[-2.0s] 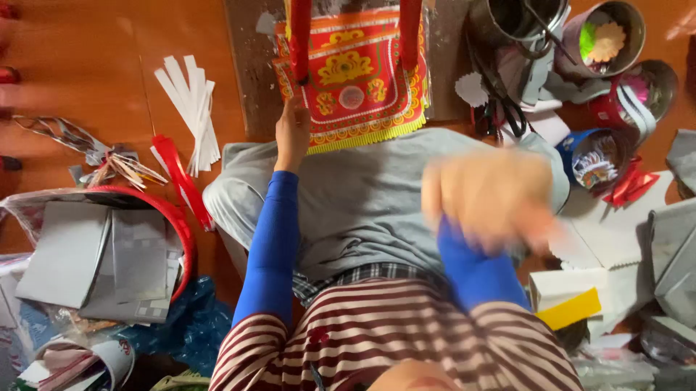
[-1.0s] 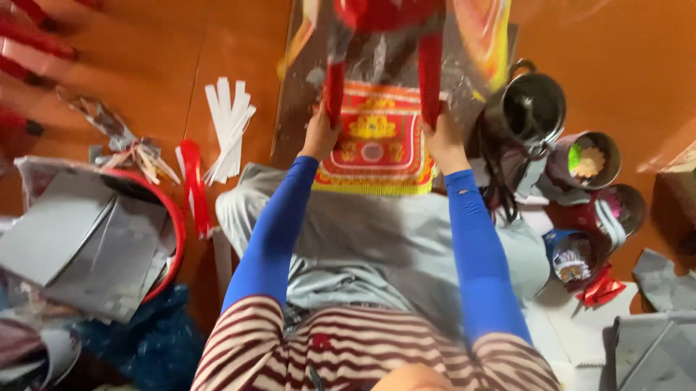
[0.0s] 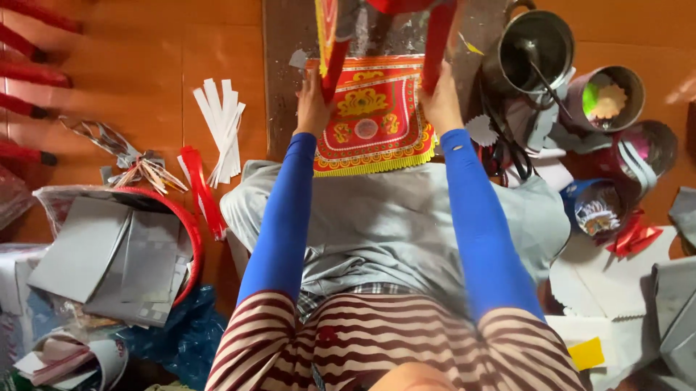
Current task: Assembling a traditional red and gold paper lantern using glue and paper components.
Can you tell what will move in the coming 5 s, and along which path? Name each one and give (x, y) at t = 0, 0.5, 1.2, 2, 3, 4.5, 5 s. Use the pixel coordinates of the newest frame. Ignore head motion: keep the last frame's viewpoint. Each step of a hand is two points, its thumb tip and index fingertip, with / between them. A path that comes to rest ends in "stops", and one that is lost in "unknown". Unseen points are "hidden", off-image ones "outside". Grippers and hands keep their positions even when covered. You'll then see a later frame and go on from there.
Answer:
red paper horse figure: (389, 13) (341, 100) stops
scalloped red and yellow paper panel with white back: (604, 277) (604, 277) (596, 280) (603, 275) (396, 154) (400, 153) (391, 156)
thin glue brush: (547, 85) (547, 85) (547, 85) (547, 85) hidden (533, 114) (470, 158)
left hand: (333, 99)/(315, 62) (413, 267)/(415, 265) (430, 244)/(435, 242) (412, 227)/(414, 223) (334, 155)/(328, 135) (344, 162)/(336, 133) (342, 172)/(330, 140)
right hand: (422, 83)/(437, 57) (525, 185)/(526, 186) (539, 264)/(544, 270) (570, 264)/(569, 270) (525, 90)/(523, 91) (526, 141)/(517, 136) (481, 174)/(475, 167)

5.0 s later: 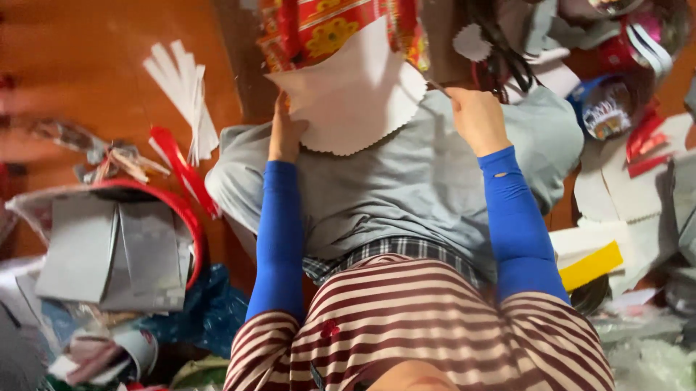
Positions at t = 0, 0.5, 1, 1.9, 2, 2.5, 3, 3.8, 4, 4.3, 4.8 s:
scalloped red and yellow paper panel with white back: (350, 96) (352, 96) (353, 89) (334, 102) (333, 102) (330, 99) (328, 99) (332, 100) (330, 100) (333, 97) (335, 91)
thin glue brush: (433, 84) (399, 62) (270, 103) (298, 166) (314, 149) (391, 50) (412, 66) (423, 69) (423, 69) (423, 73) (444, 49)
left hand: (306, 124)/(285, 89) (308, 126)/(292, 96) (302, 122)/(303, 110) (277, 114)/(287, 115) (277, 115)/(284, 114) (271, 114)/(282, 115) (272, 113)/(283, 111) (276, 112)/(284, 110) (276, 112)/(284, 109) (280, 114)/(285, 108) (288, 109)/(280, 91)
right hand: (455, 99)/(448, 91) (427, 84)/(417, 63) (328, 118)/(313, 106) (352, 182)/(345, 175) (378, 173)/(373, 173) (418, 65)/(414, 60) (448, 69)/(441, 69) (462, 72)/(456, 69) (459, 74)/(453, 69) (463, 79)/(456, 72) outside

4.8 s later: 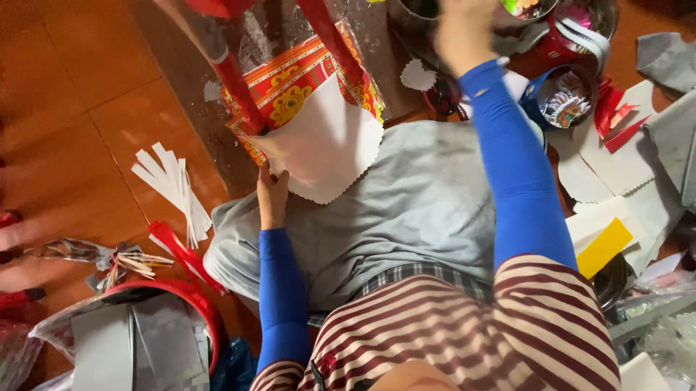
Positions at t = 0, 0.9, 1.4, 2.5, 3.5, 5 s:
red paper horse figure: (250, 22) (250, 22) (250, 22) (250, 22) (250, 22) (224, 59)
scalloped red and yellow paper panel with white back: (324, 147) (311, 130) (299, 193) (296, 78) (245, 53) (293, 150)
thin glue brush: (395, 83) (407, 8) stops
left hand: (286, 172)/(276, 159) (256, 162)/(255, 152) (245, 158)/(252, 136) (144, 65)/(156, 61) outside (155, 95)/(146, 69)
right hand: (451, 15)/(444, 6) (257, 148)/(263, 145) (285, 211)/(275, 206) outside outside outside

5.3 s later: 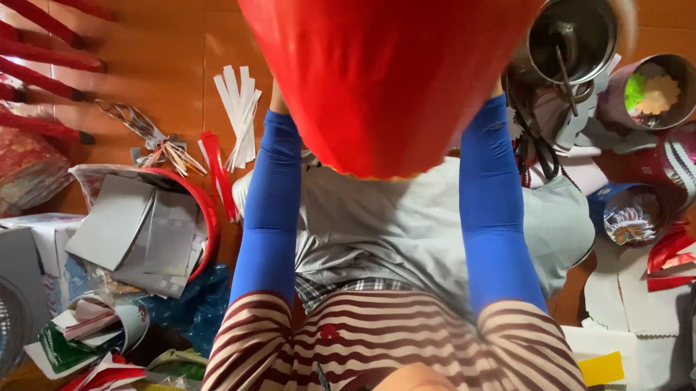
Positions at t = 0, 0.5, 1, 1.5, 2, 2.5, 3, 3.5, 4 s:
red paper horse figure: (381, 71) (355, 77) (309, 37) (305, 49) (331, 62) (413, 51) (472, 10) outside (442, 16)
scalloped red and yellow paper panel with white back: (367, 139) (364, 114) (361, 91) (351, 93) (342, 91) (393, 96) (427, 70) (447, 68) (438, 72)
left hand: (273, 69)/(275, 45) (258, 82)/(260, 62) (269, 88)/(272, 72) (277, 112)/(279, 100) (425, 105)/(426, 72) (351, 144)/(334, 118) (370, 122)/(359, 101) (370, 77)/(369, 64) (351, 86)/(369, 106)
right hand: (437, 20)/(434, 6) (447, 16)/(440, 15) (435, 88)/(441, 70) (412, 108)/(417, 80) (416, 106)/(420, 76) (497, 80)/(485, 59) (468, 137)/(489, 124) (425, 172)/(427, 166) (397, 180)/(397, 168)

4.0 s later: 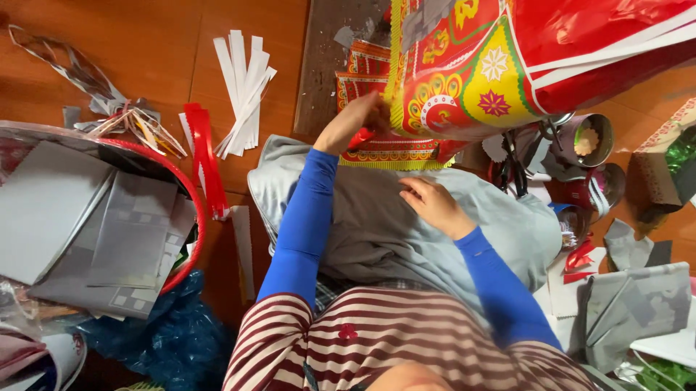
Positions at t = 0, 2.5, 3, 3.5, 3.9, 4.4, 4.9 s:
red paper horse figure: (533, 60) (490, 74) (477, 74) (482, 78) (507, 53) (496, 42) outside
scalloped red and yellow paper panel with white back: (462, 98) (457, 103) (456, 101) (437, 102) (455, 89) (442, 78) (443, 66)
left hand: (372, 88)/(386, 113) (392, 122)/(388, 121) (390, 120)/(383, 123) (389, 120)/(383, 121) (382, 114)/(386, 110) (374, 116)/(372, 103) (382, 91)/(379, 73)

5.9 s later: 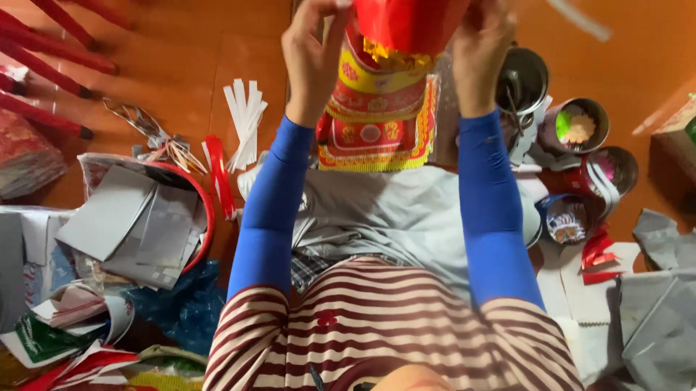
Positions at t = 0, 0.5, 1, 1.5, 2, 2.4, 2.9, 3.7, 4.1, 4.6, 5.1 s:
red paper horse figure: (394, 38) (397, 58) (403, 72) (391, 8) outside (381, 15) (400, 42) (369, 49) (375, 34) (376, 13) (376, 13)
scalloped red and yellow paper panel with white back: (375, 92) (375, 92) (357, 98) (318, 91) (318, 91) (318, 91) (318, 91) (360, 104) (364, 92) stops
left hand: (343, 15)/(339, 7) (312, 55)/(313, 25) (317, 79)/(338, 67) (336, 71)/outside (379, 25)/outside (382, 15)/outside (357, 42)/(343, 3) (311, 117)/(311, 106) (333, 11)/outside (329, 79)/(326, 70) (432, 69)/(436, 57)
right hand: (459, 12)/(462, 2) (461, 48)/(454, 28) (418, 114)/(415, 102) (575, 55)/(593, 25) (348, 24)/outside (361, 50)/outside (451, 62)/outside (401, 124)/(413, 103) (411, 136)/(428, 112) (500, 120)/(512, 112) (502, 125)/(505, 123)

